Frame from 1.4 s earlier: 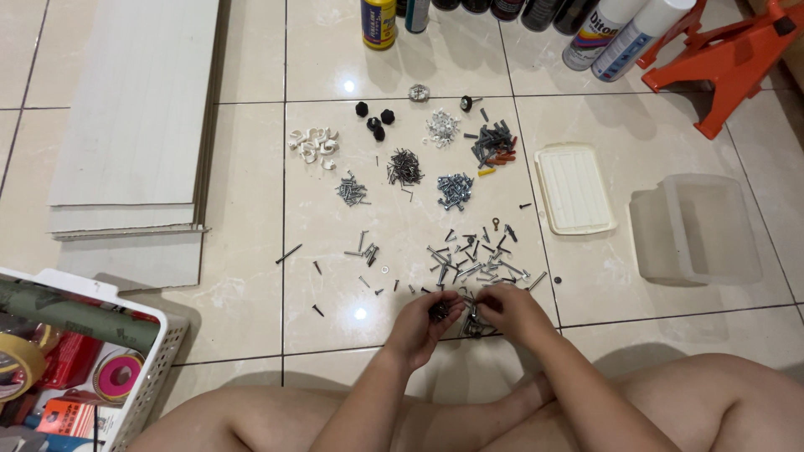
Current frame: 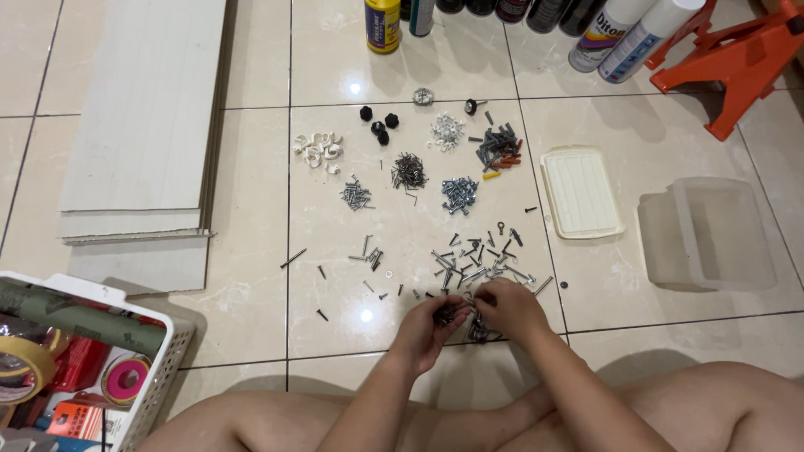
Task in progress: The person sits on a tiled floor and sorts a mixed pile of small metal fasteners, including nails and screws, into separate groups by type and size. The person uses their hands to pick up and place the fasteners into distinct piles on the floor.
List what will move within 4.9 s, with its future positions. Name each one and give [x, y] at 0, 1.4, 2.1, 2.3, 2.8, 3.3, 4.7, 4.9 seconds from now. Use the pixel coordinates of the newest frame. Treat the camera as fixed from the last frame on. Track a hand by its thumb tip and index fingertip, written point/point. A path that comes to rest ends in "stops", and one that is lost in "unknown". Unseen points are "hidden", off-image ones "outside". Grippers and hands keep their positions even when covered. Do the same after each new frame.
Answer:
right hand: [478, 302]/[480, 297] [496, 324]/[498, 313] [496, 318]/[500, 311] [491, 322]/[499, 318] [473, 314]/[473, 308] [496, 299]/[499, 290] [496, 338]/[499, 328] [502, 311]/[505, 303]

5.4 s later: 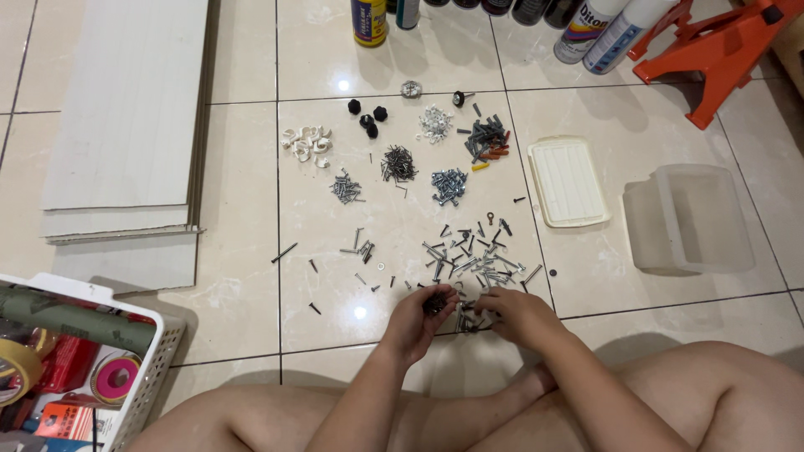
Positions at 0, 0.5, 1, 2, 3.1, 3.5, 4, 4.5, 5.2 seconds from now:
handful of small dark metal fasteners: [435, 304] [433, 305] [437, 306] [411, 289] [439, 304] [395, 279] [410, 282] [424, 291] [389, 278]
left hand: [433, 287]/[446, 289] [432, 288]/[446, 290] [435, 291]/[450, 294] [408, 273]/[421, 272] [434, 289]/[449, 290] [388, 265]/[403, 261] [405, 268]/[420, 265] [419, 275]/[434, 274] [381, 264]/[397, 259]
right hand: [496, 328]/[478, 311] [484, 330]/[485, 319] [476, 317]/[482, 303] [485, 308]/[488, 299] [494, 266]/[497, 258] [496, 265]/[497, 257] [474, 267]/[474, 262] [460, 293]/[460, 284] [460, 319]/[462, 315]

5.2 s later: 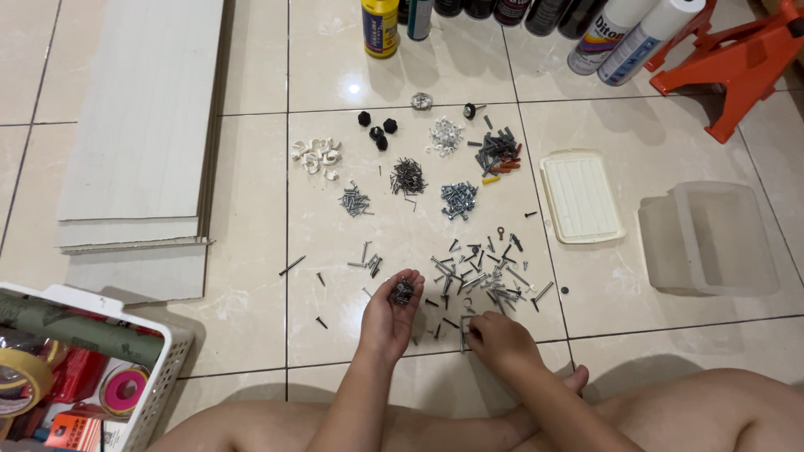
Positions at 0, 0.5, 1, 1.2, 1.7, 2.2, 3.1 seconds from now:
handful of small dark metal fasteners: [401, 293] [430, 307] [443, 319] [431, 309] [446, 322] [434, 313] [441, 318]
left hand: [393, 278]/[409, 273] [426, 292]/[440, 293] [438, 300]/[454, 303] [427, 295]/[442, 296] [442, 303]/[457, 307] [431, 297]/[447, 296] [438, 301]/[454, 301]
right hand: [472, 336]/[474, 332] [481, 319]/[487, 316] [468, 326]/[467, 311] [486, 316]/[492, 308] [468, 320]/[468, 311] [470, 319]/[471, 311] [456, 319]/[453, 307]

